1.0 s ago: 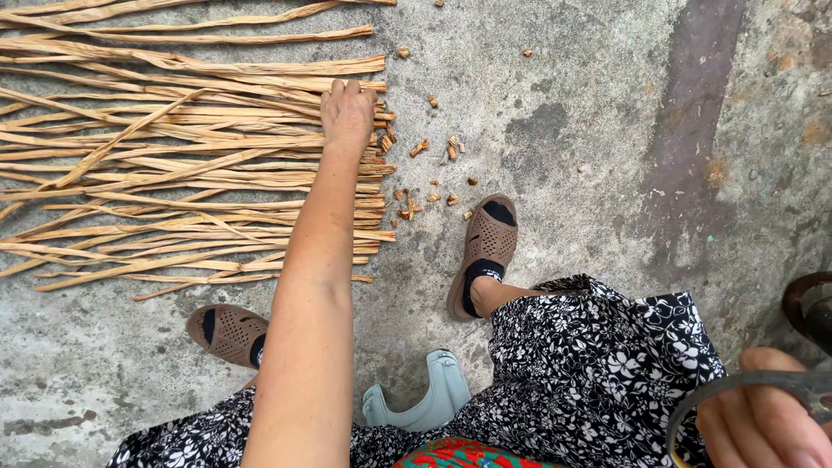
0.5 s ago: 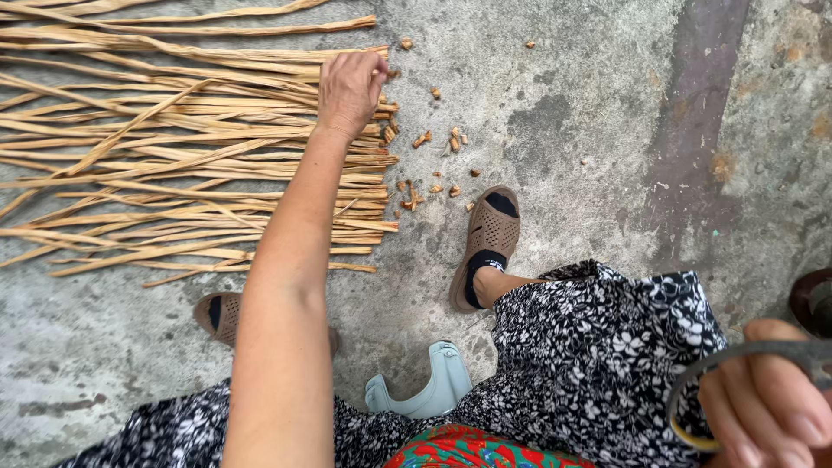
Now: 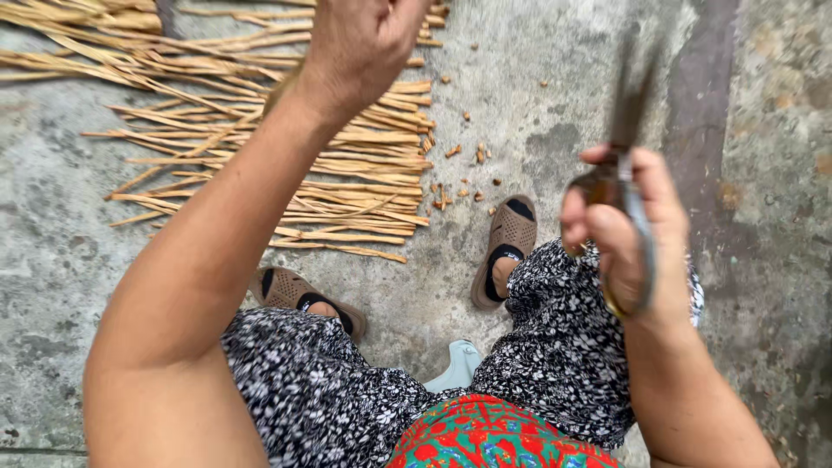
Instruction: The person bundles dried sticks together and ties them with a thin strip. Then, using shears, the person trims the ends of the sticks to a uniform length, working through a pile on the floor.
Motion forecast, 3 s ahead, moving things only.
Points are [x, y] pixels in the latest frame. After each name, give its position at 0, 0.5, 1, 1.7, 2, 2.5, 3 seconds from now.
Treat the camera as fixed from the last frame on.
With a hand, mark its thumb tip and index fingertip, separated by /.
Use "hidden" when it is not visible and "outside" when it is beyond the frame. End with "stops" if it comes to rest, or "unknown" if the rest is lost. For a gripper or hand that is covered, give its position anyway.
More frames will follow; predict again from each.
large metal shears: [620, 169] [521, 156] [561, 139] [592, 148] [587, 143] [611, 121] [610, 111]
dried tan stick: [283, 88] [447, 88] [417, 90] [328, 69] [304, 63] stops
left hand: outside/[409, 27] [464, 86]/[473, 65] [424, 103]/[429, 81] [349, 80]/[364, 58] [351, 116]/[353, 87] [312, 115]/[308, 82] [282, 146]/[284, 132]
right hand: [581, 208]/[595, 159] [486, 182]/[509, 131] [526, 157]/[538, 129] [570, 173]/[565, 145] [564, 162]/[561, 137] [600, 128]/[583, 110] [593, 108]/[585, 109]

